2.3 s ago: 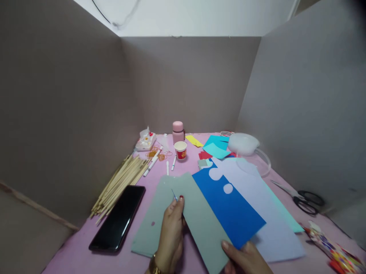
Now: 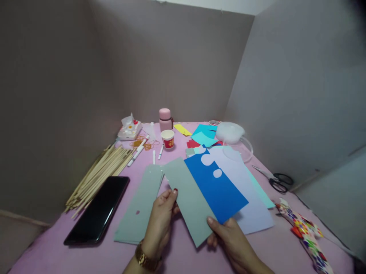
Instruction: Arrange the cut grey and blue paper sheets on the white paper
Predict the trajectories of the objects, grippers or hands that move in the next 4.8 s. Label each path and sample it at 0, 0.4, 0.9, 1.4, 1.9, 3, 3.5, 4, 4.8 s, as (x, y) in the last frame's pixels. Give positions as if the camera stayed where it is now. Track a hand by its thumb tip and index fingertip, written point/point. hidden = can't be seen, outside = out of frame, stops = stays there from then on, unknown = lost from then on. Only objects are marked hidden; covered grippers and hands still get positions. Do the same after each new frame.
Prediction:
grey paper strip: (190, 199) (190, 198) (190, 198) (190, 198) (189, 198) (190, 203) (186, 201) (190, 199) (196, 181)
blue paper sheet with round cutouts: (217, 186) (217, 186) (215, 186) (216, 186) (214, 186) (215, 191) (214, 191) (217, 186) (226, 185)
left hand: (182, 189)/(186, 191) (183, 189)/(186, 191) (183, 189)/(185, 192) (182, 187)/(184, 193) (185, 189)/(185, 192) (179, 189)/(185, 194) (175, 189)/(180, 197) (184, 190)/(185, 189) (200, 198)/(204, 198)
right hand: (207, 216)/(203, 225) (209, 213)/(204, 226) (212, 210)/(211, 230) (212, 210)/(210, 233) (212, 209)/(206, 227) unknown

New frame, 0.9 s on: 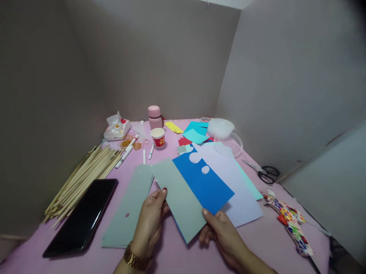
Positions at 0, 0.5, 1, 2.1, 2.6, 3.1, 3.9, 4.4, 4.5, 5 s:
grey paper strip: (180, 197) (179, 197) (179, 197) (179, 203) (176, 200) (180, 198) (185, 179) (188, 195) stops
blue paper sheet with round cutouts: (205, 183) (205, 183) (204, 183) (204, 188) (204, 188) (206, 183) (215, 181) (198, 223) (199, 222) (192, 221)
left hand: (172, 188)/(174, 191) (171, 187)/(174, 193) (174, 188)/(174, 191) (168, 189)/(175, 194) (164, 189)/(170, 197) (174, 190)/(175, 189) (188, 197)/(194, 196) (176, 198)/(172, 204) (177, 196)/(170, 201) (173, 194)/(170, 196)

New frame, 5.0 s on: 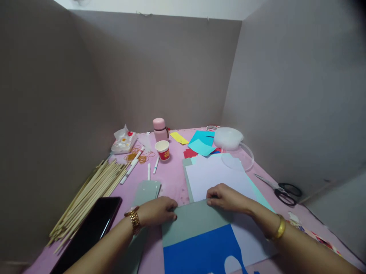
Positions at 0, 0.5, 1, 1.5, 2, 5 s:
grey paper strip: (197, 220) (198, 220) (199, 222) (198, 217) (196, 212) (212, 202)
blue paper sheet with round cutouts: (200, 253) (200, 254) (201, 257) (203, 249) (206, 243) (193, 208)
left hand: (179, 217)/(175, 219) (169, 212)/(168, 213) (167, 214)/(168, 213) (177, 230)/(187, 221) (182, 239)/(195, 228) unknown
right hand: (209, 203)/(209, 208) (211, 204)/(212, 210) (211, 205)/(211, 210) (209, 203)/(209, 206) (231, 209)/(221, 204) (226, 216)/(228, 220)

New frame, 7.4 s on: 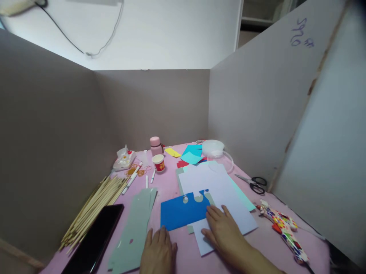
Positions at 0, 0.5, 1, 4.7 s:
blue paper sheet with round cutouts: (184, 212) (184, 212) (184, 212) (178, 204)
right hand: (202, 230)/(201, 215) (211, 231)/(205, 210) (212, 220)/(206, 212) (251, 182)/(248, 182)

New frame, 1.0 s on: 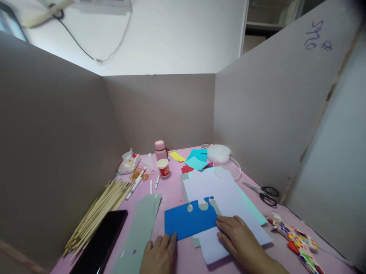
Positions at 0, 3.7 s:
blue paper sheet with round cutouts: (190, 219) (183, 213)
left hand: (164, 250)/(174, 235) (182, 222)/(176, 219)
right hand: (220, 233)/(213, 223) (261, 192)/(257, 191)

